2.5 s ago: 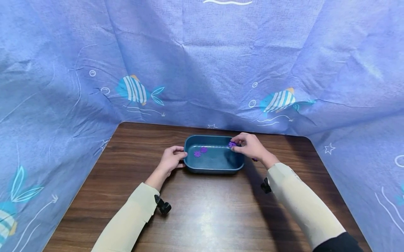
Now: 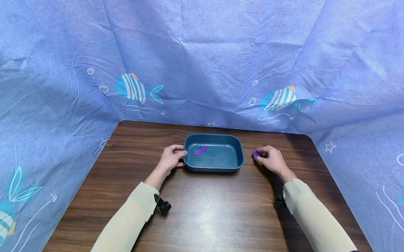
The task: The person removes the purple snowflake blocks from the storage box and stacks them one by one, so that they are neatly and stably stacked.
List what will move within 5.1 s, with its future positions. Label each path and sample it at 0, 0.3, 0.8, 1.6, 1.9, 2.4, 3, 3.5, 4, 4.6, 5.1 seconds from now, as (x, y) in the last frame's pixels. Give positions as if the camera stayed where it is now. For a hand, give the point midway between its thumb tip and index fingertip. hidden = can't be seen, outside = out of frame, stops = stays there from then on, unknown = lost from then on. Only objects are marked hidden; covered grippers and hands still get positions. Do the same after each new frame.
right hand: (258, 154) (258, 153) (249, 145) (220, 141) (211, 143) (203, 147) (203, 151) (202, 150) (203, 151) (205, 152) (211, 147)

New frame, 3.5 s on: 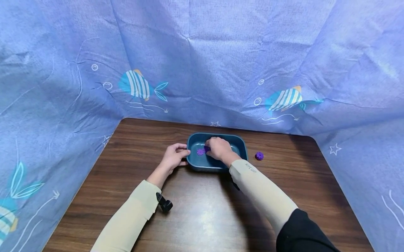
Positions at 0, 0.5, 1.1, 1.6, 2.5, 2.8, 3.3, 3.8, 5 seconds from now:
purple snowflake block: (207, 149) (208, 149) (209, 151) (215, 146) (236, 142) (244, 143) (256, 148) (260, 152) (260, 154)
right hand: (205, 150) (206, 150) (208, 151) (215, 146) (236, 143) (244, 144) (256, 148) (262, 152) (262, 155)

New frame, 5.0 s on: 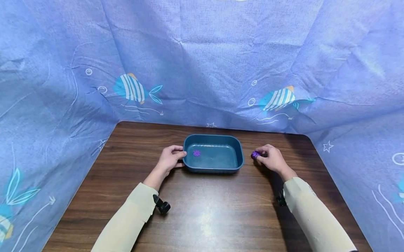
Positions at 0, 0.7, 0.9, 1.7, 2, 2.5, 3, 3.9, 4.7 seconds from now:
right hand: (258, 154) (257, 155) (257, 154) (240, 142) (229, 142) (212, 145) (201, 149) (195, 152) (195, 155)

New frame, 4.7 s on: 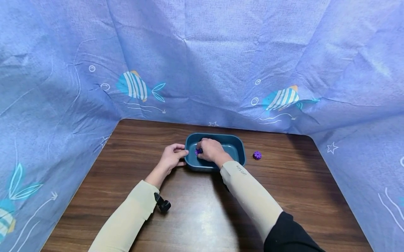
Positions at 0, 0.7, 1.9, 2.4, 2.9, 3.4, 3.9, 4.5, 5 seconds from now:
purple snowflake block: (199, 151) (199, 151) (203, 149) (208, 148) (217, 146) (229, 143) (241, 145) (254, 149) (258, 152)
right hand: (196, 154) (196, 153) (201, 150) (208, 149) (217, 147) (229, 144) (242, 146) (256, 149) (261, 153)

